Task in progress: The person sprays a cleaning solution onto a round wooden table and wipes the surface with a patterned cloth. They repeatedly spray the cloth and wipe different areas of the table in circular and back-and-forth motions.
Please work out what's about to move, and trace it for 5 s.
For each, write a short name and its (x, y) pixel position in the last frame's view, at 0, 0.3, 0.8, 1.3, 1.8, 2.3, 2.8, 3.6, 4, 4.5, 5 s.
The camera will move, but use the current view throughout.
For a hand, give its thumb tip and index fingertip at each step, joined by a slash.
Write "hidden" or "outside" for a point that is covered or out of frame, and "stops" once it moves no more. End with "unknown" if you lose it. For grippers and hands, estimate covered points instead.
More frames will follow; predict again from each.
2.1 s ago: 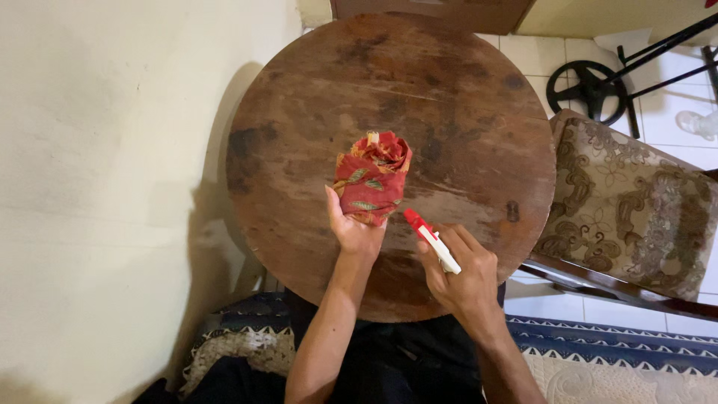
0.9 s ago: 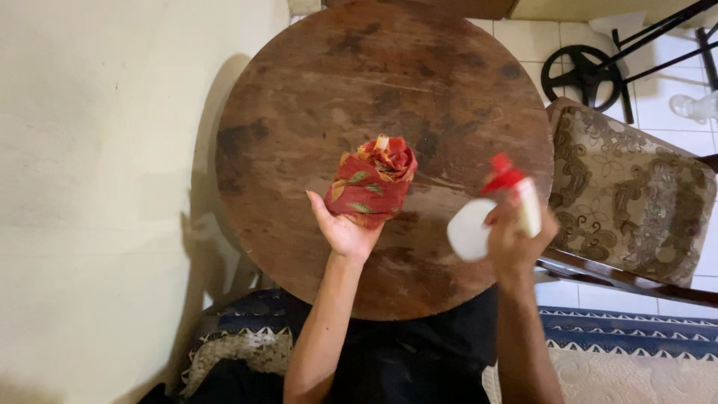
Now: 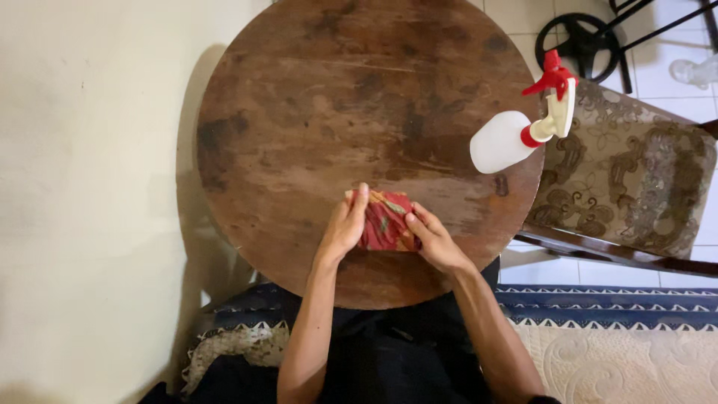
red patterned cloth: (387, 221) (452, 139) (371, 216) (436, 190) (366, 236) (402, 221) (435, 218) (456, 185) (389, 190) (371, 183) (417, 151)
left hand: (362, 191)/(364, 213) (328, 191)/(297, 177) (330, 208)/(322, 185) (341, 217)/(330, 193) (341, 221)/(335, 199) (364, 238)/(357, 206) (362, 236)/(355, 207) (344, 235)/(335, 208) (344, 234)/(335, 208) (342, 237)/(333, 211) (343, 235)/(325, 206)
right hand: (408, 216)/(394, 207) (450, 176)/(454, 158) (373, 251)/(370, 220) (447, 211)/(447, 183) (398, 255)/(370, 232) (412, 258)/(398, 234) (461, 240)/(444, 220) (475, 200)/(466, 177) (409, 217)/(399, 188) (380, 217)/(365, 193) (442, 175)/(426, 153)

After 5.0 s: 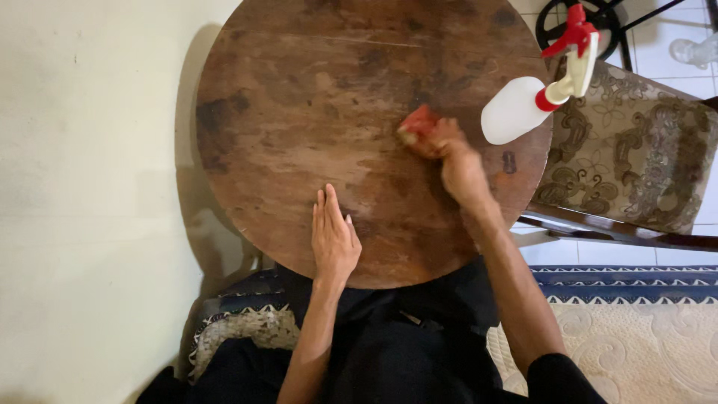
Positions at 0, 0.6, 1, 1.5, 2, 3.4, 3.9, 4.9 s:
red patterned cloth: (423, 129) (330, 215) (372, 151) (321, 189) (371, 140) (328, 157) (399, 132) (433, 182)
left hand: (348, 216)/(329, 187) (310, 219)/(300, 188) (322, 211)/(302, 188) (313, 218)/(296, 188) (320, 213)/(299, 191) (347, 219)/(302, 190) (334, 217)/(313, 190) (332, 214)/(321, 188)
right hand: (449, 153)/(433, 131) (351, 251)/(328, 225) (409, 170)/(392, 149) (340, 219)/(320, 200) (399, 155)/(379, 144) (354, 186)/(331, 168) (426, 158)/(408, 136) (453, 212)/(442, 184)

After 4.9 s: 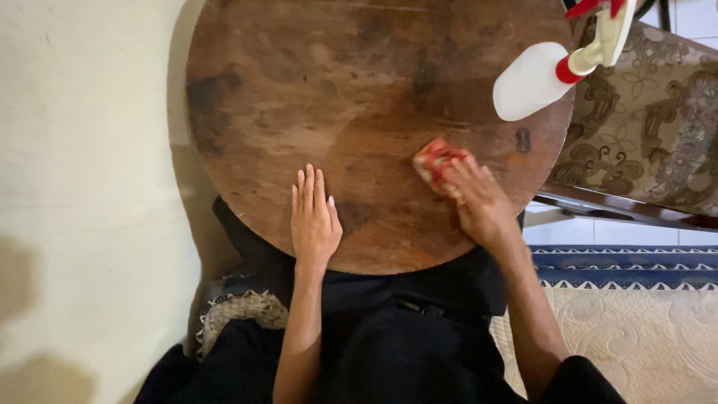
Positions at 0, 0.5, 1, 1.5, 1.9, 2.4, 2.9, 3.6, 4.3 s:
red patterned cloth: (439, 164) (449, 163) (406, 200) (484, 156) (418, 192) (467, 171) (417, 225) (487, 165) (471, 153)
left hand: (330, 197)/(318, 171) (327, 194)/(318, 166) (330, 195)/(318, 165) (378, 217)/(355, 181) (381, 213)/(358, 182) (396, 222)/(386, 186) (382, 220)/(388, 190) (386, 221)/(389, 192) (413, 245)/(396, 192)
right hand: (460, 196)/(448, 166) (467, 196)/(459, 164) (429, 237)/(410, 209) (512, 175)/(494, 158) (438, 220)/(430, 191) (475, 193)/(465, 186) (444, 258)/(428, 231) (491, 203)/(486, 179) (482, 183)/(485, 149)

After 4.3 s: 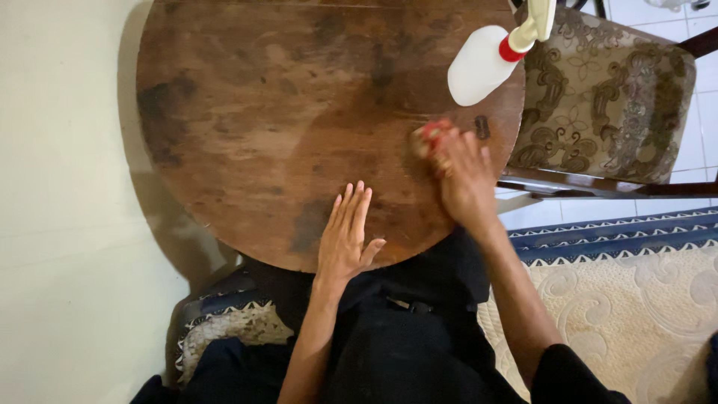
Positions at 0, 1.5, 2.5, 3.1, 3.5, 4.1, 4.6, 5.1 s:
red patterned cloth: (435, 143) (389, 117) (397, 106) (336, 190) (400, 126) (301, 195) (331, 108) (252, 196)
left hand: (387, 239)/(365, 188) (376, 219)/(348, 182) (364, 202)/(341, 170) (337, 203)/(315, 175) (339, 208)/(311, 181) (315, 218)/(268, 192) (310, 215)/(269, 191) (286, 229)/(231, 202)
right hand: (449, 172)/(448, 138) (417, 138)/(405, 110) (417, 132)/(409, 101) (359, 223)/(338, 198) (421, 149)/(409, 122) (326, 227)/(307, 204) (349, 138)/(336, 108) (284, 226)/(256, 203)

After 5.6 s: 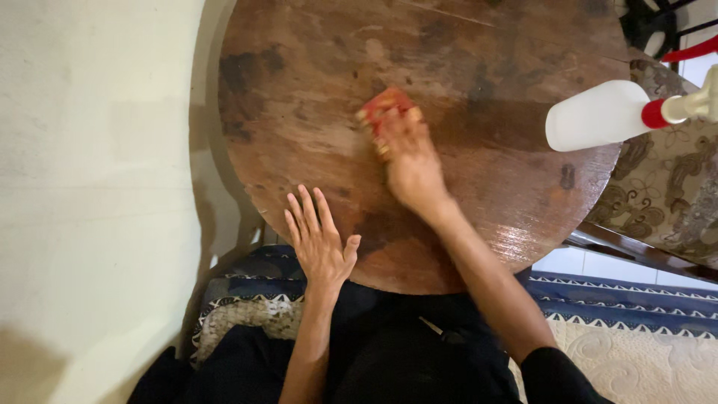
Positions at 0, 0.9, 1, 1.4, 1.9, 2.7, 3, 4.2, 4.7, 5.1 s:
red patterned cloth: (387, 114) (402, 84) (385, 86) (282, 164) (439, 81) (393, 92) (281, 158) (281, 86) (280, 173) (252, 165)
left hand: (362, 232)/(312, 188) (367, 230)/(312, 186) (366, 233)/(313, 186) (351, 234)/(288, 191) (363, 228)/(310, 182) (333, 200)/(311, 164) (314, 205)/(282, 176) (323, 204)/(277, 171) (302, 225)/(263, 177) (314, 203)/(269, 171)
right hand: (399, 156)/(387, 120) (402, 121)/(407, 83) (384, 121)/(387, 85) (305, 195)/(287, 167) (440, 122)/(448, 81) (399, 132)/(399, 96) (311, 193)/(291, 169) (297, 118)/(286, 82) (307, 214)/(281, 191) (283, 188)/(256, 164)

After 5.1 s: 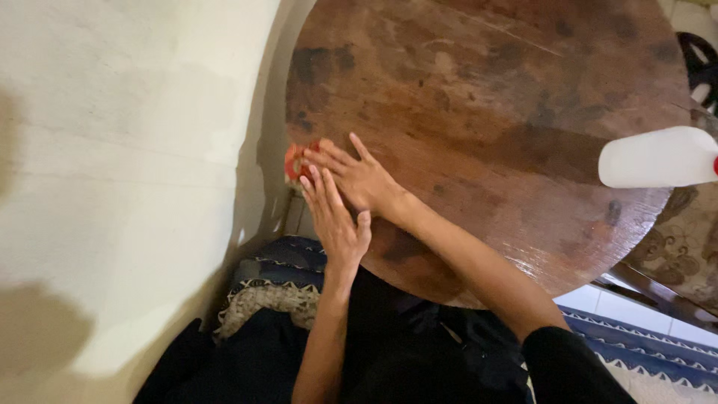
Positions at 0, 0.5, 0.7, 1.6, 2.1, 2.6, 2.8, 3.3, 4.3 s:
red patterned cloth: (303, 162) (291, 152) (322, 180) (351, 180) (368, 238) (423, 295) (481, 288) (488, 266) (485, 235)
left hand: (365, 209)/(323, 171) (369, 220)/(318, 174) (361, 220)/(315, 174) (352, 230)/(309, 173) (340, 207)/(341, 177) (378, 219)/(363, 193) (373, 218)/(362, 193) (428, 241)/(400, 204) (445, 259)/(438, 219)
right hand: (329, 188)/(307, 162) (313, 182)/(291, 159) (346, 218)/(320, 197) (373, 217)/(352, 191) (372, 276)/(364, 246) (433, 331)/(427, 296) (490, 323)/(489, 291) (481, 305)/(486, 275) (477, 273)/(477, 249)

